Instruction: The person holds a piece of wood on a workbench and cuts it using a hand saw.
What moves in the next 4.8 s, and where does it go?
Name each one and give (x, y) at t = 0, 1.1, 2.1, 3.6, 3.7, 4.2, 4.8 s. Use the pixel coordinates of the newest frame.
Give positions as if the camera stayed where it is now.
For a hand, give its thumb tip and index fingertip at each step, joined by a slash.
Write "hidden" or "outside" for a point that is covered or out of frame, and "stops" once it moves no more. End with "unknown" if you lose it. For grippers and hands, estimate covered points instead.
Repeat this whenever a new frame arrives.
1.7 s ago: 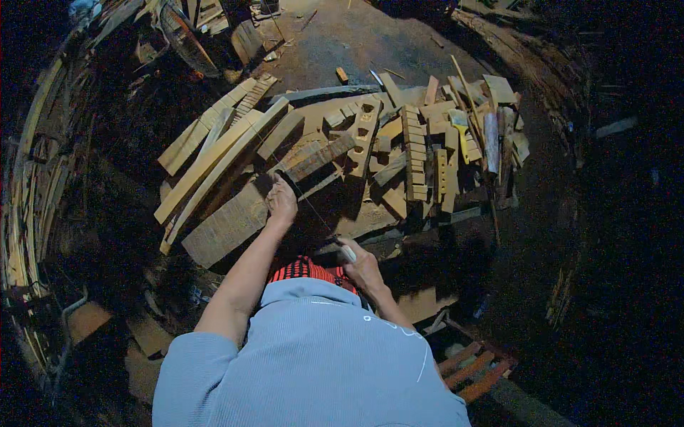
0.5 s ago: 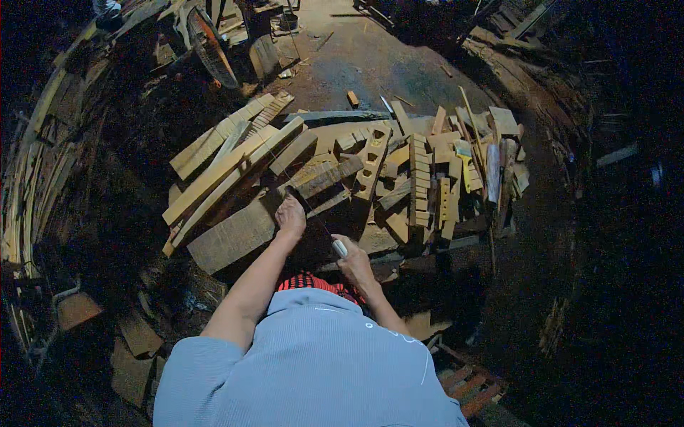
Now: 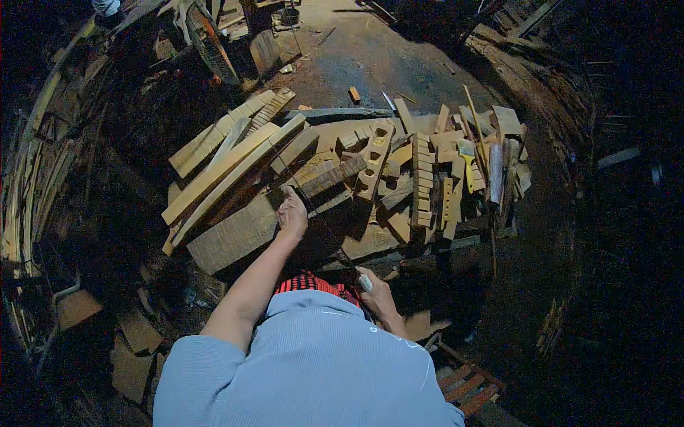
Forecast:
hand saw with a pale handle: (320, 218) (308, 202) (310, 201) (316, 212) (322, 221) (305, 193) (321, 223)
left hand: (294, 191)/(291, 199) (293, 192)/(288, 196) (293, 189)/(290, 195) (295, 194)/(288, 189) (294, 194)/(287, 189) (296, 192)/(288, 193) (293, 197)/(284, 184)
right hand: (362, 292)/(358, 267) (349, 269)/(347, 244) (353, 269)/(348, 246) (356, 292)/(355, 268) (362, 302)/(361, 277) (347, 261)/(342, 236) (365, 301)/(361, 276)

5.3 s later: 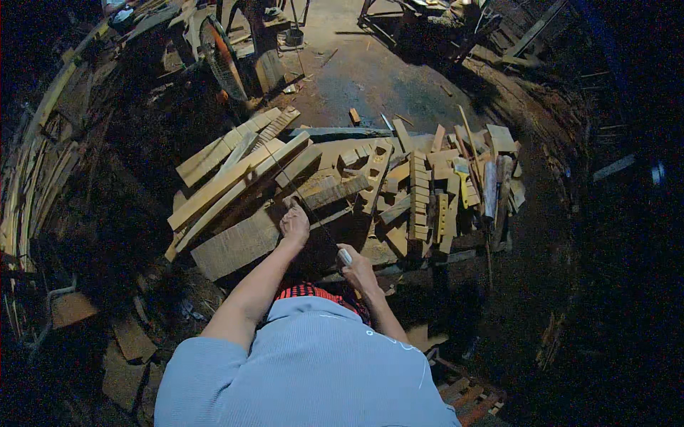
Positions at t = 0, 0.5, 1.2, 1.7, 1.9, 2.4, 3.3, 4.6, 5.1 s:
hand saw with a pale handle: (306, 205) (324, 235) (309, 208) (325, 234) (327, 233) (309, 208) (306, 203) (317, 221) (308, 206)
right hand: (348, 269)/(342, 246) (366, 316)/(364, 290) (346, 274)/(342, 251) (364, 313)/(364, 288) (374, 305)/(370, 280) (344, 275)/(341, 251) (348, 269)/(342, 247) (355, 296)/(354, 274) (349, 273)/(345, 251)

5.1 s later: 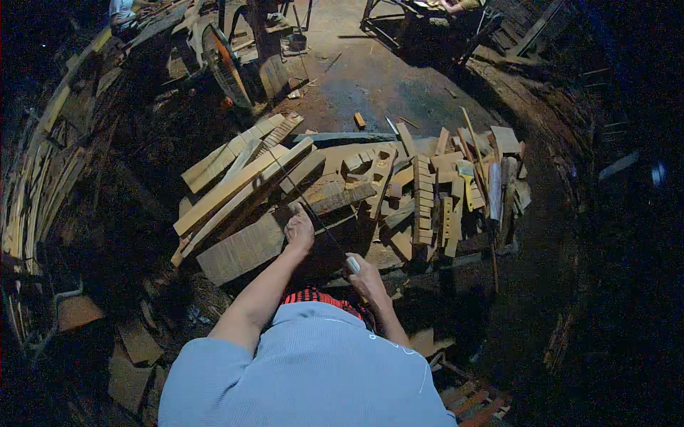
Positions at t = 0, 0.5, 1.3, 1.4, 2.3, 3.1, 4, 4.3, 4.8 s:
hand saw with a pale handle: (312, 211) (319, 222) (314, 213) (314, 214) (312, 210) (313, 210) (324, 230) (315, 214) (325, 232)
left hand: (301, 216)/(289, 204) (301, 217)/(293, 204) (306, 226)/(298, 206) (306, 226)/(298, 207) (305, 226)/(298, 209) (304, 227)/(296, 209) (305, 222)/(297, 207) (306, 214)/(299, 219) (307, 217)/(298, 212)
right hand: (354, 278)/(349, 256) (354, 297)/(354, 273) (349, 281)/(346, 260) (350, 281)/(347, 260) (348, 274)/(344, 251) (347, 274)/(343, 251) (364, 308)/(363, 283) (351, 280)/(350, 258) (367, 309)/(364, 284)

